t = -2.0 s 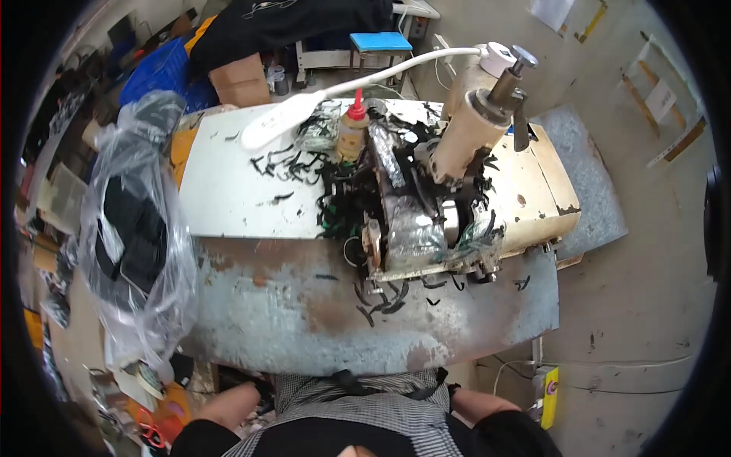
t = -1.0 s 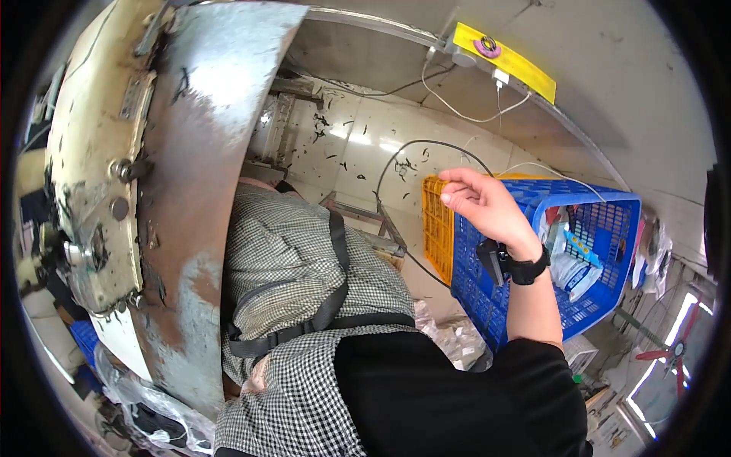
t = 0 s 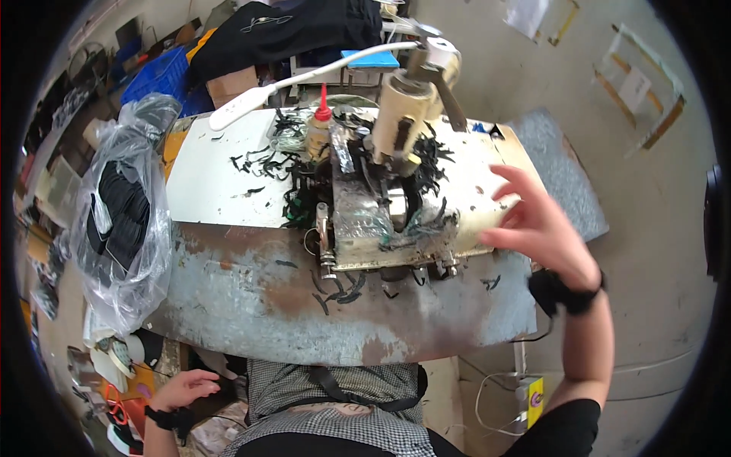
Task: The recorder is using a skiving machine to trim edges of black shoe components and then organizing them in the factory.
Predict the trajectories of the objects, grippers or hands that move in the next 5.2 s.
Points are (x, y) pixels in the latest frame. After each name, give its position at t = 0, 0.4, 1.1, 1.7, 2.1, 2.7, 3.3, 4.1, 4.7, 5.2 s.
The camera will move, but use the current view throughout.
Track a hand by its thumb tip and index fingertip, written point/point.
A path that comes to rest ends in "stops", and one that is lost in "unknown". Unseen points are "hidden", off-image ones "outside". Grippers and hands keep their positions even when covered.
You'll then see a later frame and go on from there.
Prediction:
left hand: (212, 385)/(217, 378) (207, 395)/(212, 376) (245, 225)/(252, 213) (351, 222)/(370, 217) (371, 248)/(384, 249) (361, 248)/(370, 248) (346, 240)/(353, 243) (353, 226)/(369, 225) (336, 220)/(347, 220) (285, 209)/(302, 202)
right hand: (490, 241)/(501, 178) (429, 137)/(430, 118) (475, 186)/(478, 170) (480, 180)/(482, 168) (484, 191)/(483, 170) (481, 185)/(483, 169) (477, 180)/(478, 166) (477, 181)/(479, 166) (476, 179)/(478, 165) (449, 187)/(455, 171)

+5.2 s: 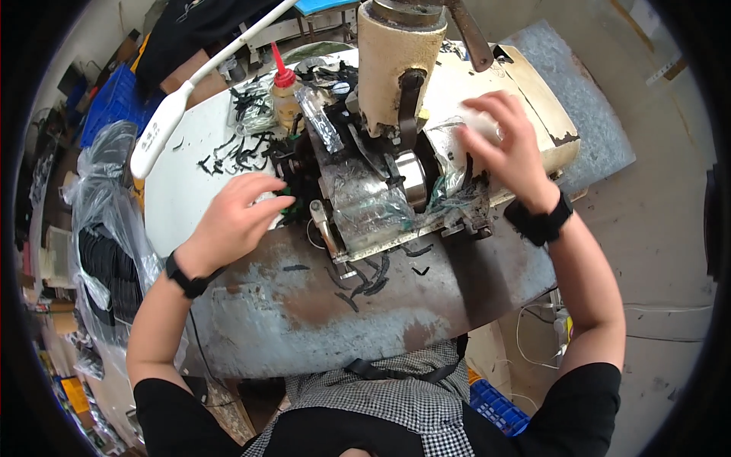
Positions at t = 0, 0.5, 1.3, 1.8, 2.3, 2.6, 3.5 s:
clear plastic bag of black pieces: (108, 251) (108, 251) (108, 251) (108, 251) (123, 283) (126, 284) (106, 304)
left hand: (269, 215)/(285, 201) (209, 330)/(209, 318) (230, 332)/(229, 319) (183, 334)/(178, 321) (118, 294)/(87, 281) (103, 282)/(98, 279) (103, 291)/(74, 248)
right hand: (466, 137)/(468, 115) (431, 170)/(432, 163) (411, 137)/(405, 127) (491, 163)/(489, 148) (417, 268)/(416, 267) (389, 287)/(382, 281) (342, 311)/(330, 306)

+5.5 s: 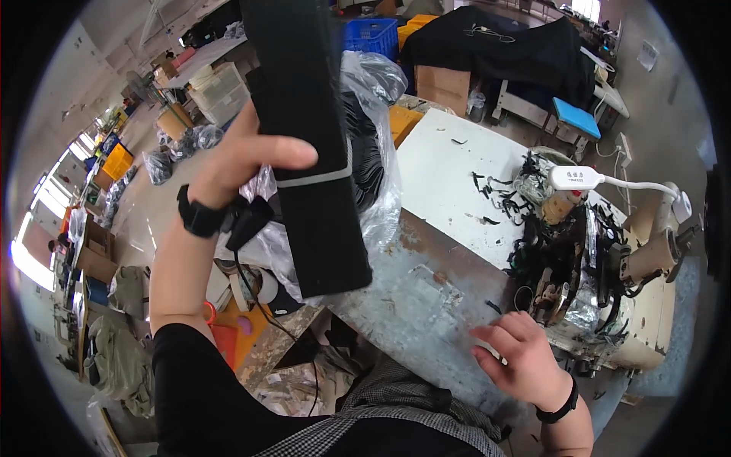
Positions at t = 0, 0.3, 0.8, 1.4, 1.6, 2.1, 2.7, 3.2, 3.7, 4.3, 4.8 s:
stack of long black shoe components: (311, 143) (429, 265) (452, 303) (488, 335) (475, 325) (484, 306) (490, 304) stops
white rubber band: (315, 178) (422, 315) (451, 320) hidden hidden hidden (514, 356) (522, 349) stops
left hand: (303, 162)/(313, 89) (411, 268)/(461, 251) (456, 311)/(461, 267) (460, 379)/(487, 280) (449, 370)/(484, 287) (494, 292)/(497, 269) (496, 293)/(492, 275) (481, 286)/(479, 269) (480, 284)/(482, 261) stops
right hand: (481, 353)/(483, 340) (488, 319)/(508, 263) (480, 319)/(482, 311) (573, 209)/(567, 211) (541, 232)/(541, 231) (517, 358)/(518, 358) (521, 358)/(523, 349) (488, 380)/(501, 382) (485, 383)/(499, 390) (493, 393)/(496, 390) (490, 397)/(494, 389)

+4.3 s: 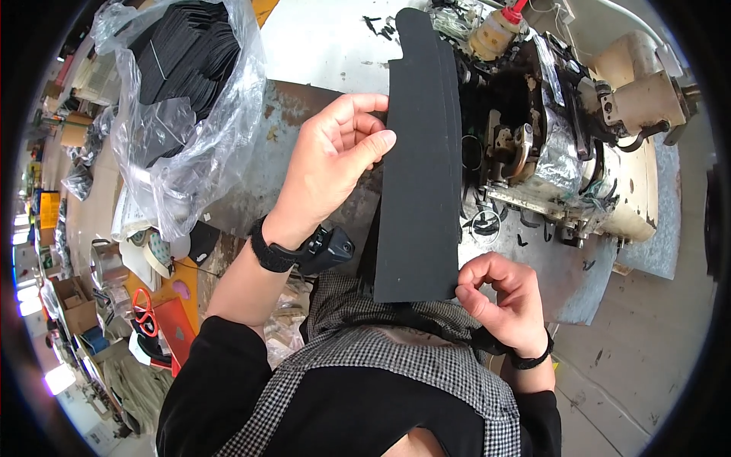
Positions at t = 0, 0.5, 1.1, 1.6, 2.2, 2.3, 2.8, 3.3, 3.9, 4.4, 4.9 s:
stack of long black shoe components: (420, 162) (421, 168) (420, 169) (421, 169) (421, 170) (420, 171) (420, 175) (421, 173) (422, 174) (422, 175) (421, 181)
left hand: (392, 136)/(391, 109) (392, 140)/(392, 112) (392, 143)/(392, 114) (393, 147)/(393, 113) (392, 143)/(393, 114) (391, 143)/(392, 114) (387, 145)/(387, 113) (385, 146)/(385, 114) (388, 149)/(387, 115) (392, 188)/(392, 134) (384, 192)/(383, 139)
right hand: (460, 295)/(463, 289) (458, 299)/(459, 288) (441, 313)/(455, 294) (437, 313)/(456, 294) (440, 311)/(457, 292) (439, 314)/(459, 292) (433, 310)/(461, 289) (438, 306)/(455, 284) (455, 304)/(455, 282) (457, 298)/(459, 279) (452, 292)/(465, 278)

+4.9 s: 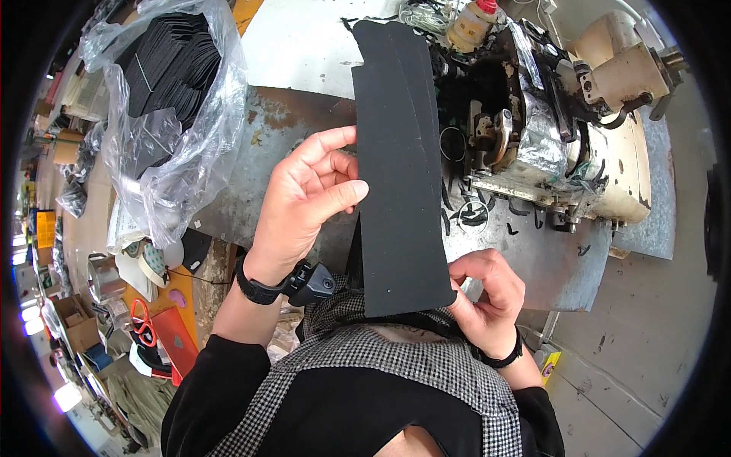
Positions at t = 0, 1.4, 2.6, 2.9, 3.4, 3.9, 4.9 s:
stack of long black shoe components: (400, 174) (409, 164) (409, 174) (409, 162) (408, 169) (400, 170) (403, 183)
left hand: (363, 187)/(361, 135) (378, 270)/(379, 192) (399, 300)/(397, 205) (403, 288)/(403, 202) (418, 271)/(425, 201) (420, 262)/(427, 199) (130, 161)/(92, 187)
right hand: (441, 284)/(452, 269) (448, 273)/(448, 272) (472, 256)/(472, 261) (480, 244)/(478, 246) (495, 240)/(488, 239) (495, 243)/(487, 225) (482, 248)/(480, 239)

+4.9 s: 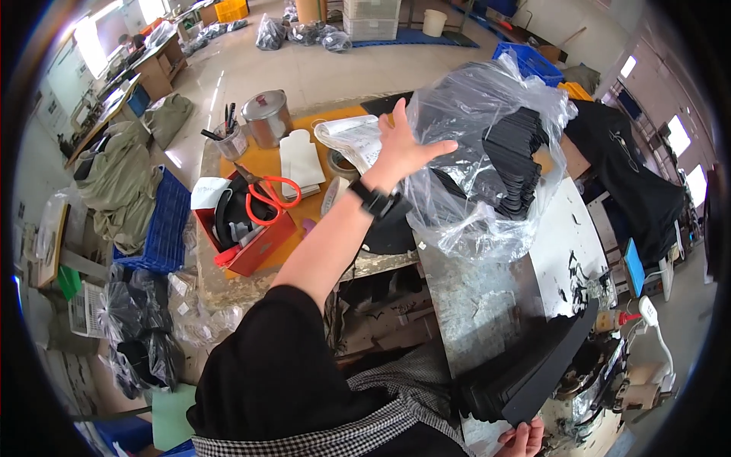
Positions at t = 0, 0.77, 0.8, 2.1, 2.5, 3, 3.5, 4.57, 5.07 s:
clear plastic bag of black pieces: (485, 162) (492, 151) (492, 152) (489, 178) stops
left hand: (446, 151)/(406, 105) (489, 152)/(484, 144) (491, 156)/(486, 147) (509, 277)/(523, 254) (519, 387)/(524, 370) (484, 411)/(516, 391) (485, 402)/(504, 394) (483, 408)/(498, 396) (486, 403)/(494, 393)
right hand: (523, 425)/(528, 421) (526, 425)/(528, 419) (524, 426)/(526, 420) (515, 417)/(521, 413) (518, 424)/(519, 422) (517, 426)/(514, 419) (494, 431)/(511, 424) (490, 429)/(505, 425) unknown

